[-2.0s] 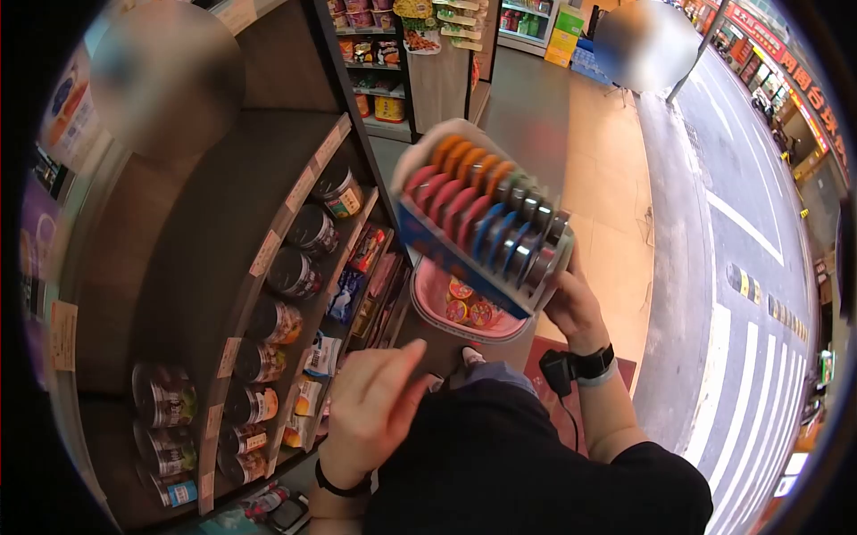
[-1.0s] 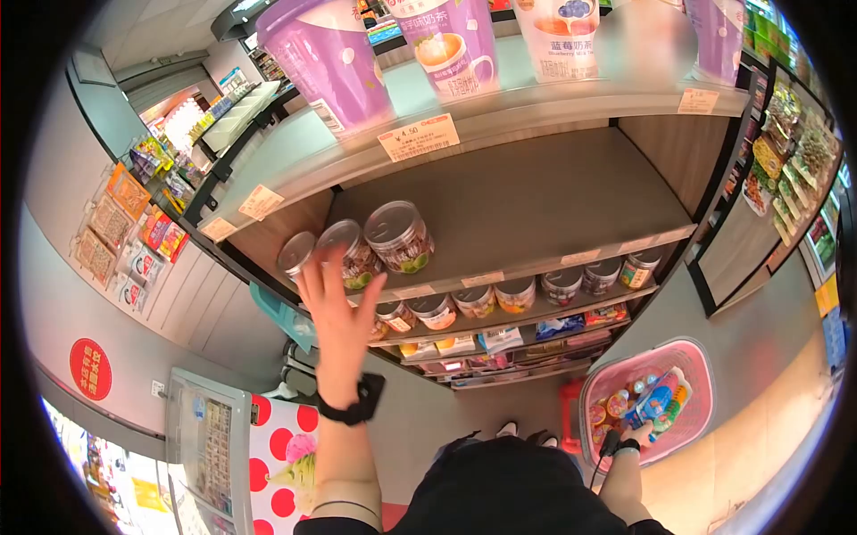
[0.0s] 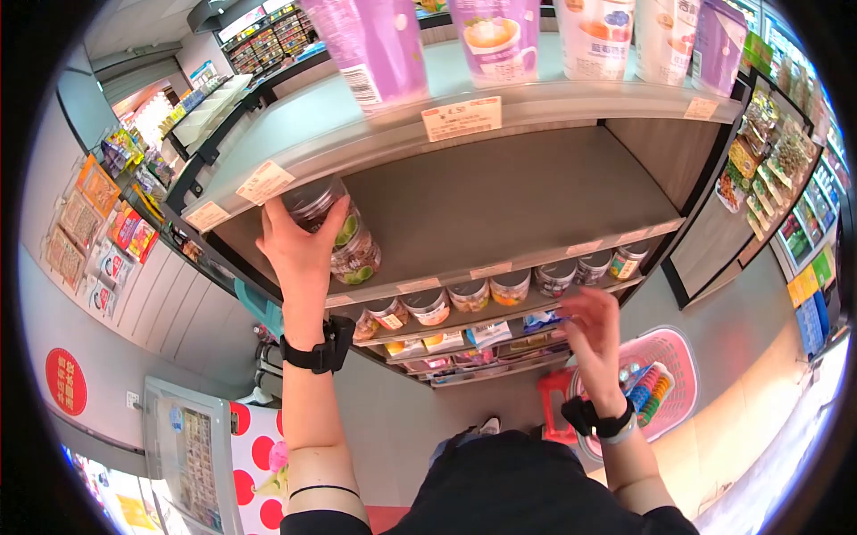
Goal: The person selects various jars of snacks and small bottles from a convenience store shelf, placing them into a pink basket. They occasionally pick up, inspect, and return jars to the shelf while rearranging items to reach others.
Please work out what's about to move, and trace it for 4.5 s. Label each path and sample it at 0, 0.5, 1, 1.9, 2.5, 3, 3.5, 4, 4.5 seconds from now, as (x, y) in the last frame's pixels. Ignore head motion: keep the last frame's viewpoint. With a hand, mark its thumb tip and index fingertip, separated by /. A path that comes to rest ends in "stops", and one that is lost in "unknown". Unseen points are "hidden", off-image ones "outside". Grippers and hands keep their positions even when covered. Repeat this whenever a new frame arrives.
clear snack jar with green label: (323, 213) (316, 216) (390, 179) (692, 390) (650, 418) (636, 421) (649, 422) stops
clear snack jar with green label: (354, 257) (344, 267) (476, 334) (649, 404) (627, 433) (609, 433) (615, 431) stops
small jar with blue label: (297, 267) (306, 272) (324, 261) (601, 387) (601, 414) stops
left hand: (341, 203)/(282, 177) (295, 272)/(276, 221) (324, 266)/(304, 215) (597, 401)/(608, 361) (592, 420)/(618, 397) (597, 403)/(609, 383) (548, 355)/(548, 347) (512, 355)/(513, 348) (635, 273)/(629, 227)
right hand: (566, 331)/(581, 290) (315, 262)/(357, 170) (379, 225)/(436, 143) (669, 396)/(697, 383) (630, 421)/(668, 423) (621, 420)/(642, 425) (629, 429)/(666, 432) (610, 387)/(623, 375) (631, 429)/(663, 423)

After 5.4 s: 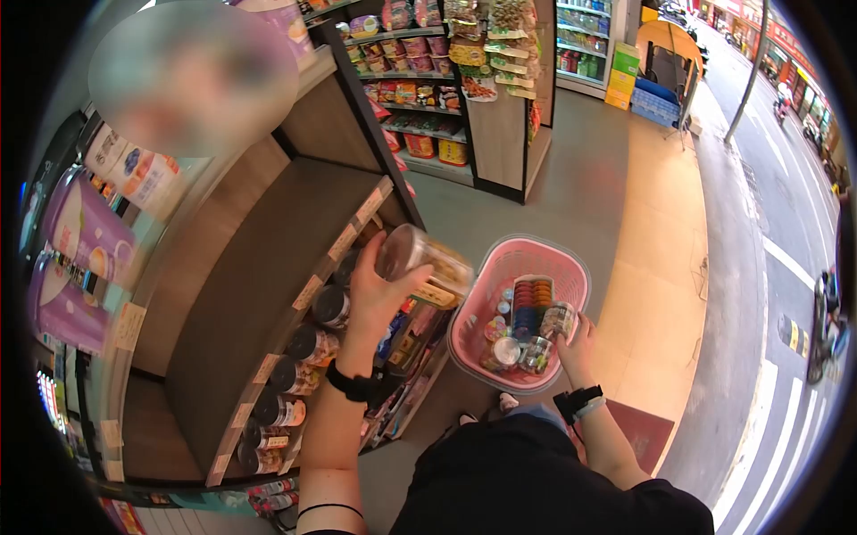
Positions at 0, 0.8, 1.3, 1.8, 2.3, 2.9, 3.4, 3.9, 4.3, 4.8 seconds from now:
cracker jar with teal and cream label: (424, 266) (342, 171) (344, 173) (344, 173) (344, 174) (345, 172) (346, 171) (344, 172) (343, 171) (334, 182)
left hand: (417, 262)/(391, 235) (362, 152)/(321, 151) (361, 157)/(314, 147) (358, 158)/(317, 135) (358, 158)/(315, 135) (360, 159)/(318, 135) (356, 157)/(325, 136) (349, 160)/(313, 135) (348, 158)/(314, 138) (339, 174)/(302, 147)
right hand: (562, 337)/(581, 312) (571, 349)/(588, 331) (543, 358)/(573, 337) stops

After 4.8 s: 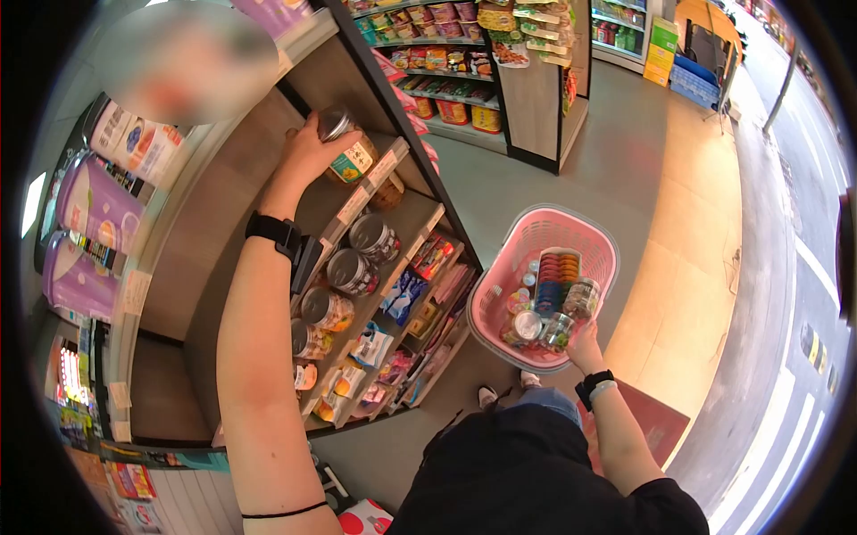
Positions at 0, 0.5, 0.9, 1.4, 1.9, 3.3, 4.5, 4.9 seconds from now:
cracker jar with teal and cream label: (347, 146) (302, 193) (301, 193) (302, 193) (303, 193) (232, 303) stops
left hand: (351, 138)/(314, 112) (302, 186)/(267, 162) (305, 184)/(267, 161) unknown
right hand: (570, 340)/(592, 317) (565, 328)/(587, 295) (509, 338)/(513, 319) (504, 367)/(508, 350) (496, 360)/(503, 345) (432, 331)/(421, 307) (333, 276)/(278, 258) (329, 277)/(275, 257)

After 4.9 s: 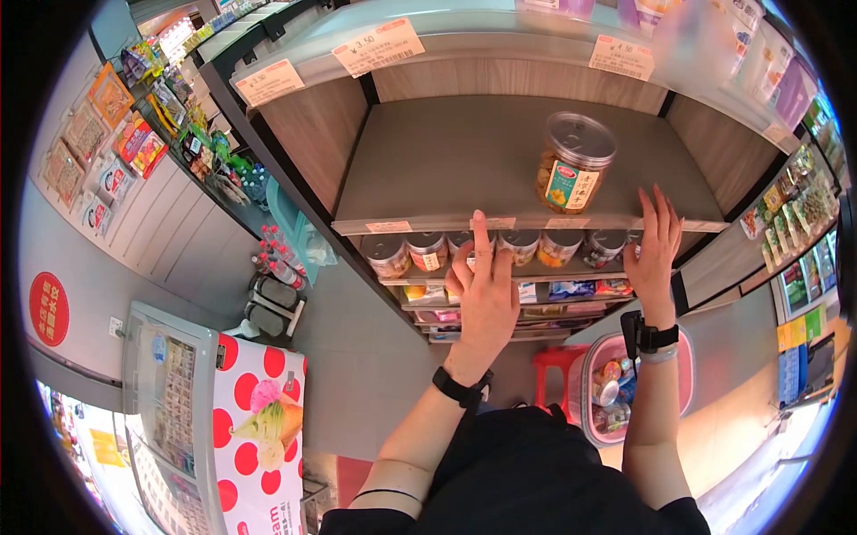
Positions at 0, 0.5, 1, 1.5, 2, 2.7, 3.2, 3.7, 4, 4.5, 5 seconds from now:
cracker jar with teal and cream label: (574, 163) (574, 163) (497, 150) (375, 172) (374, 170) stops
left hand: (501, 284)/(507, 254) (564, 236)/(525, 192) (528, 157)/(456, 91) (388, 181)/(359, 132) (386, 180)/(355, 134) (379, 177)/(349, 136) (381, 177)/(344, 135) (565, 275)/(572, 234) (568, 270)/(567, 207) (584, 267)/(586, 236) (581, 268)/(571, 226)
right hand: (643, 246)/(645, 192) (639, 248)/(648, 195) (642, 249)/(650, 198) (642, 244)/(648, 193) (638, 245)/(651, 196) (636, 305)/(660, 278) (627, 303)/(644, 271) (629, 300)/(643, 269) (629, 297)/(642, 271) (628, 298)/(642, 272) (687, 282)/(723, 255)

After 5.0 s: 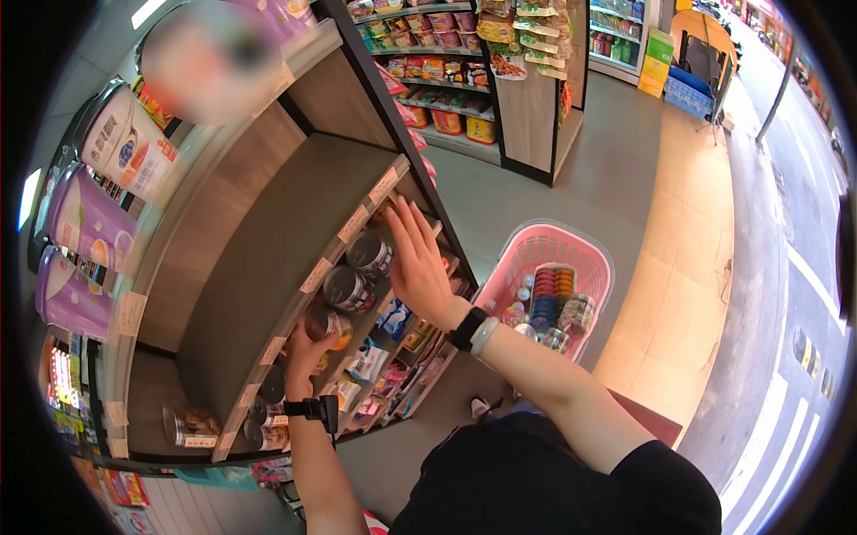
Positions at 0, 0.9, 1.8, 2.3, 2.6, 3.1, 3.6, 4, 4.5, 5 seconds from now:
clear snack jar with yellow label: (265, 435) (265, 435) (271, 434) (294, 443) (336, 421) (407, 357) (420, 313) (413, 283) (353, 187) (335, 164)
left hand: (340, 338)/(311, 313) (340, 400)/(320, 386) (275, 433)/(242, 414) (304, 449)/(272, 433) (322, 433)/(307, 408) (247, 422)/(244, 416) (242, 416)/(235, 410) (249, 416)/(240, 409) (250, 411)/(241, 403) (253, 422)/(236, 413)
right hand: (403, 261)/(392, 210) (372, 244)/(338, 209) (367, 246)/(333, 214) (340, 383)/(302, 338) (355, 450)/(327, 385) (407, 383)/(406, 345) (434, 313)/(414, 311) (412, 299)/(420, 262) (350, 227)/(375, 153) (333, 194)/(354, 136)

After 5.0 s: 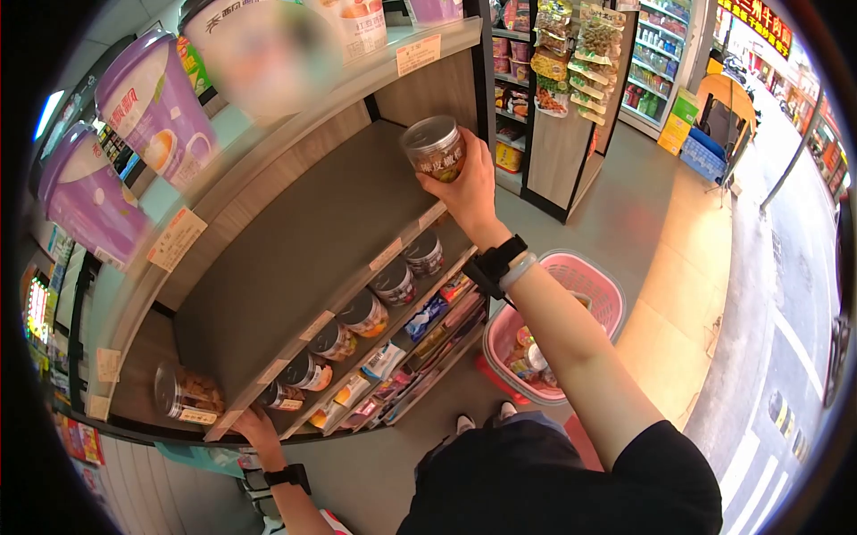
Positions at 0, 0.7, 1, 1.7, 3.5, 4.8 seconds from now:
clear jar of brown snacks: hidden (260, 440) (324, 434) (382, 185) (400, 140) (400, 140)
brown snack jar with cream label: (281, 396) (281, 396) (281, 396) (281, 396) (281, 396) (369, 389)
left hand: (251, 403)/(235, 390) (273, 449)/(241, 442) (339, 458)/(281, 421) (394, 177)/(373, 148) (453, 384)/(443, 358) (369, 393)/(335, 371)
right hand: (422, 179)/(458, 130) (431, 173)/(471, 127) (461, 187)/(497, 150) (511, 368)/(510, 346) (499, 364)/(501, 344) (425, 414)/(405, 351)

